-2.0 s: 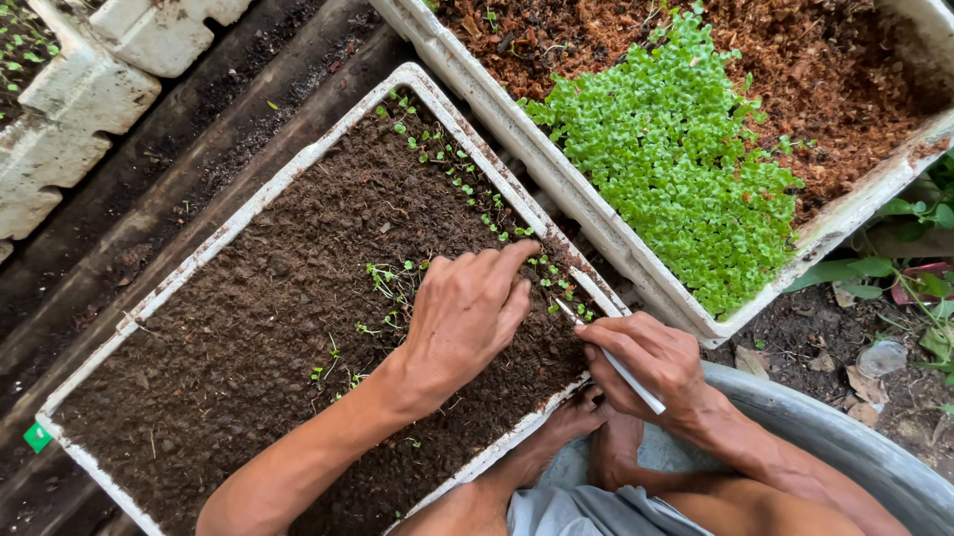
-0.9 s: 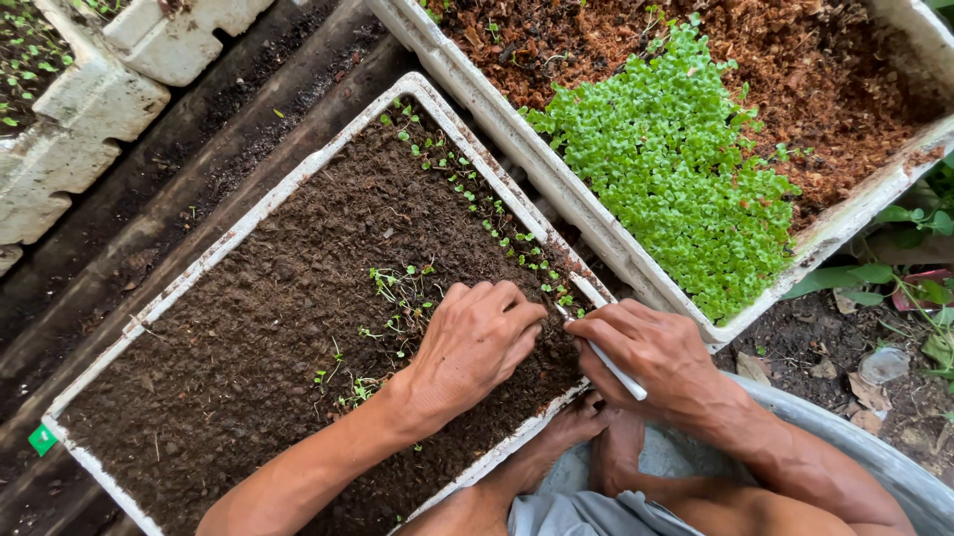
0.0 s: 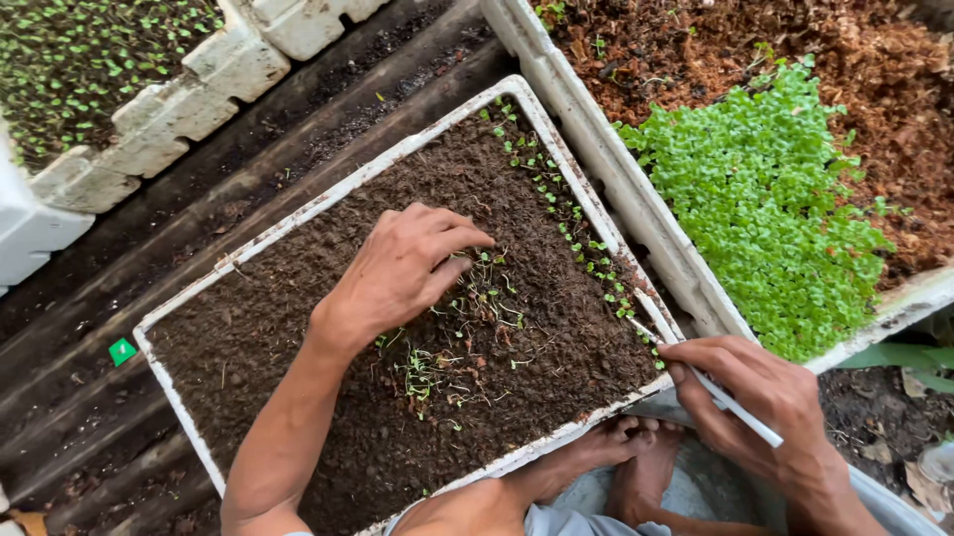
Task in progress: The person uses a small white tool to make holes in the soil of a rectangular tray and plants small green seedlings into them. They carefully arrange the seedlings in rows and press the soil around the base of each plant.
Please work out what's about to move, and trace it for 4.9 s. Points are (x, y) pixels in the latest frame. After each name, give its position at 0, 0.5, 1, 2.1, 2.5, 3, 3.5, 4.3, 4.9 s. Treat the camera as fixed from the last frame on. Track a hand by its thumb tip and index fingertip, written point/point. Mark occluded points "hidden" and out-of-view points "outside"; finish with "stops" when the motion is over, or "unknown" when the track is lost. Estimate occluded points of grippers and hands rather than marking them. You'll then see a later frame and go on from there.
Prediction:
small white pen-like tool: (713, 389) (706, 385) (710, 388) (655, 346) (711, 367) (699, 406) (687, 401) (673, 398) (718, 410)
left hand: (468, 265)/(490, 244) (460, 249)/(470, 222) (454, 296)/(473, 267) (585, 330)/(611, 289) (597, 338)/(637, 297) (606, 330)/(664, 288) (604, 329)/(659, 282) (611, 360)/(620, 333) (453, 235)/(478, 227)
right hand: (675, 371)/(659, 357) (673, 372)/(657, 358) (677, 370)/(661, 357) (632, 337)/(626, 327) (666, 352)/(660, 339) (669, 382)/(660, 372) (654, 375)/(648, 368) (646, 384)/(633, 362) (675, 387)/(660, 373)

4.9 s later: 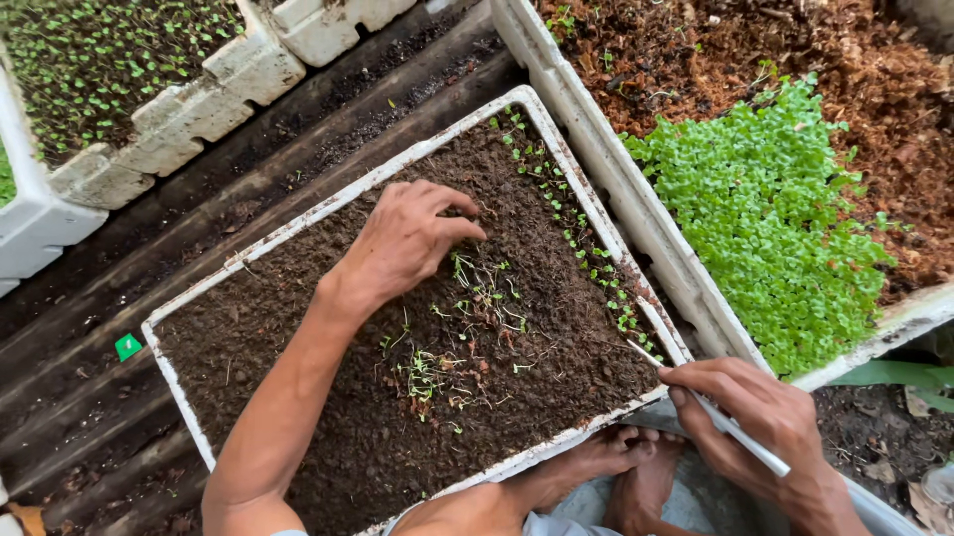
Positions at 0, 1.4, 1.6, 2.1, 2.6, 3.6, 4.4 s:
small white pen-like tool: (718, 417) (658, 367) (659, 368) (741, 430) (715, 444) (684, 420) (723, 442)
left hand: (461, 240)/(486, 233) (586, 342)/(586, 340) (587, 338)/(585, 338) (620, 359)/(614, 357) (621, 357)/(618, 354) (631, 391)/(636, 369) (461, 256)/(467, 242)
right hand: (676, 394)/(661, 380) (640, 353)/(639, 346) (640, 354)/(636, 345) (692, 398)/(687, 386) (676, 413)/(672, 398) (653, 403)/(650, 396) (687, 423)/(668, 407)

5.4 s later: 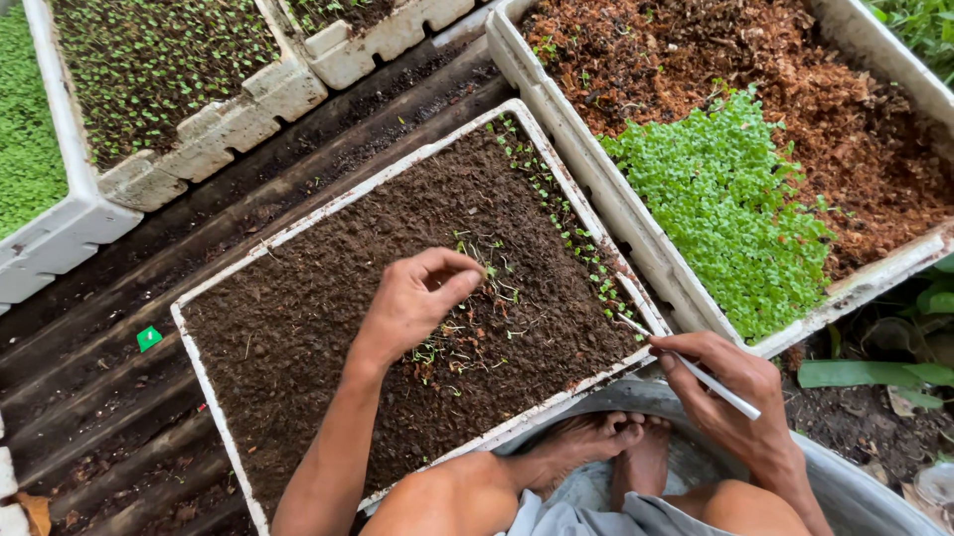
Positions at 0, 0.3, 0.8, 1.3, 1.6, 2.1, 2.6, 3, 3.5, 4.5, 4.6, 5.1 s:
small white pen-like tool: (698, 374) (717, 375) (675, 345) (644, 342) (703, 372) (688, 402) (678, 392) (664, 383) (676, 396) (700, 383) (701, 367) (662, 352)
small green seedling: (486, 272) (530, 314) (602, 316) (604, 325) hidden hidden hidden hidden hidden hidden hidden hidden
small green seedling: hidden hidden hidden hidden hidden hidden hidden hidden hidden hidden (493, 309) (584, 330)
left hand: (478, 280)/(483, 276) (525, 318)/(528, 310) (586, 315)/(588, 314) (592, 332)/(588, 330) (604, 332)/(602, 333) (605, 334)/(602, 335) (608, 337)/(600, 325) (605, 353)/(603, 343) (596, 343)/(601, 331) (492, 318)/(498, 306) (486, 322)/(490, 311) (570, 335)/(567, 328)
right hand: (665, 358)/(652, 344) (677, 354)/(672, 335) (643, 337)/(642, 330) (629, 335)/(625, 329) (658, 356)/(654, 341) (659, 379)/(651, 368) (650, 371)/(643, 361) (640, 368)/(635, 360) (648, 386)/(633, 363) (673, 369)/(659, 348) (668, 357)/(658, 347) (638, 349)/(635, 341)

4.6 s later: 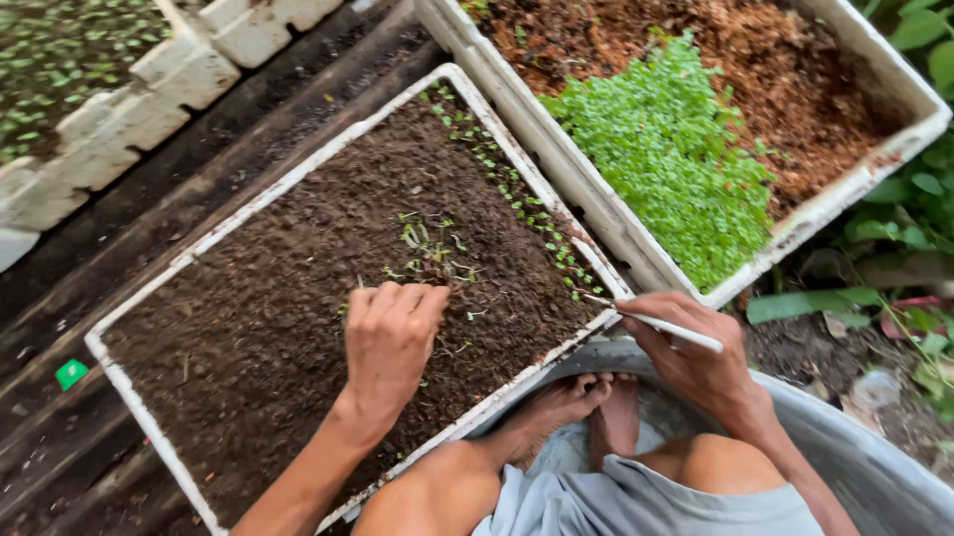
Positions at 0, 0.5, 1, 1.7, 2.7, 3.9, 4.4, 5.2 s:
small white pen-like tool: (663, 325) (624, 313) (641, 321) (654, 370) (655, 357) (666, 333) (682, 305) (554, 233)
small green seedling: (450, 292) (544, 302) (579, 311) hidden hidden hidden hidden hidden
left hand: (444, 307)/(447, 294) (531, 310)/(528, 302) (572, 316)/(566, 315) (583, 313)/(578, 313) (584, 337)/(587, 320) (580, 332)/(584, 296) (530, 299)/(540, 277) (404, 230)/(406, 227)
right hand: (630, 319)/(620, 310) (601, 313)/(597, 306) (606, 316)/(605, 308) (627, 354)/(622, 347) (623, 344)/(617, 340) (639, 328)/(620, 318) (634, 300)/(621, 297) (525, 228)/(517, 214)

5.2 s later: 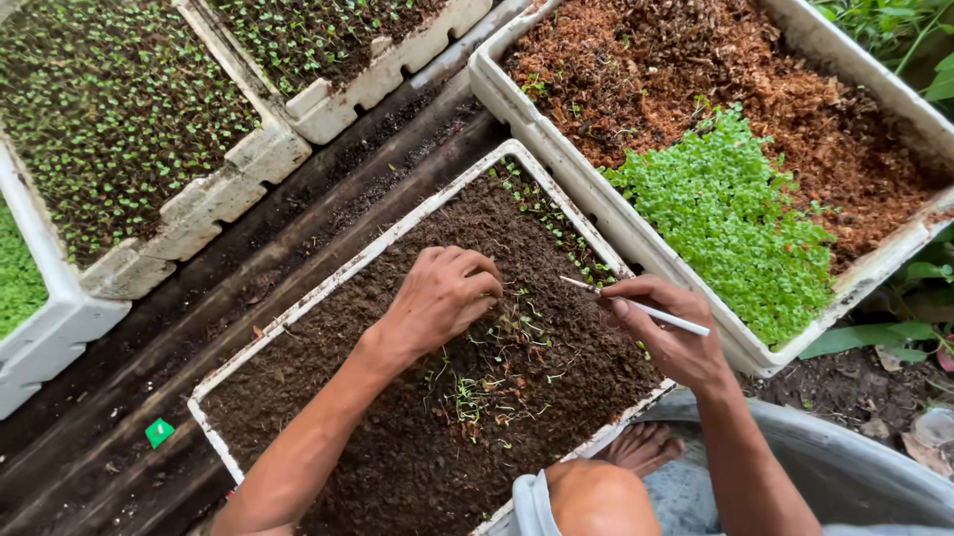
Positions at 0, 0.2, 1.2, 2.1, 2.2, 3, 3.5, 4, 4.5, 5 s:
small white pen-like tool: (644, 308) (622, 283) (535, 171) (489, 155) (489, 155) (513, 220) (509, 212) (498, 205) (545, 204) (510, 165)
small green seedling: hidden (500, 315) (459, 211) (468, 178) (473, 180) hidden hidden hidden hidden hidden
small green seedling: hidden hidden hidden hidden hidden hidden hidden hidden (489, 288) (468, 264)
left hand: (491, 302)/(492, 299) (495, 319)/(495, 315) (445, 214)/(446, 210) (461, 181)/(461, 176) (465, 184)/(466, 179) (474, 182)/(472, 182) (462, 193)/(467, 181) (468, 202)/(476, 191) (483, 300)/(478, 280) (453, 266)/(455, 261)
right hand: (615, 304)/(605, 290) (596, 287)/(587, 267) (506, 186)/(507, 181) (474, 172)/(476, 167) (475, 167)/(478, 165) (498, 217)/(486, 203) (494, 209)/(486, 199) (483, 199)/(481, 197) (527, 205)/(515, 193) (491, 179)/(496, 174)

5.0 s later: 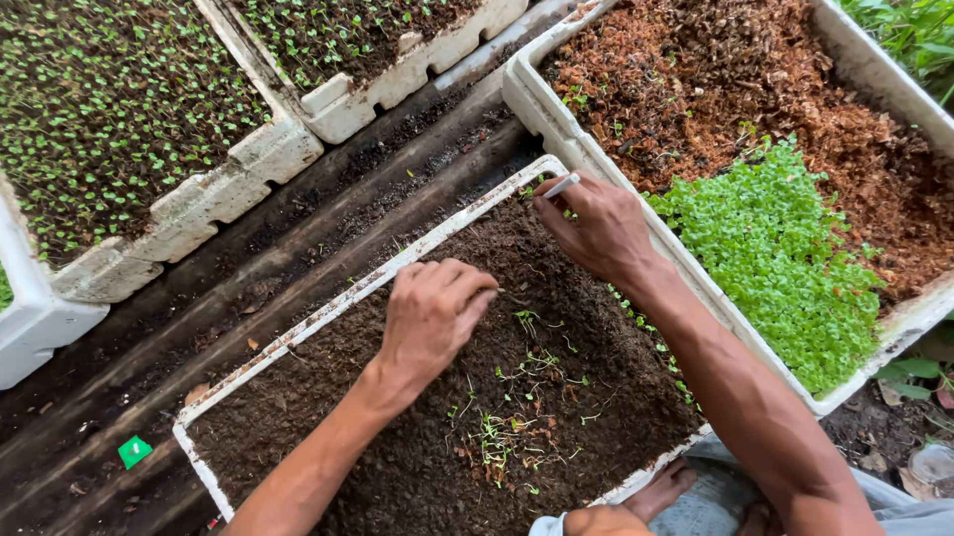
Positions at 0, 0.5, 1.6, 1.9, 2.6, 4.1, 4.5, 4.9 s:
small white pen-like tool: (560, 186) (530, 186) (576, 258) (575, 255) (561, 242) (645, 292) (604, 224) (566, 199)
left hand: (489, 293)/(490, 287) (463, 266)/(466, 259) (517, 211)/(515, 211) (515, 205)/(515, 202) (517, 230)/(523, 221) (523, 298)/(523, 295) (507, 245)/(505, 238) (502, 230)/(502, 224)
right hand: (539, 200)/(542, 194) (522, 201)/(534, 199) (555, 251)/(543, 232) (555, 248)/(546, 236) (544, 239)/(540, 233) (621, 291)/(603, 277) (578, 228)/(570, 215) (547, 208)/(546, 202)

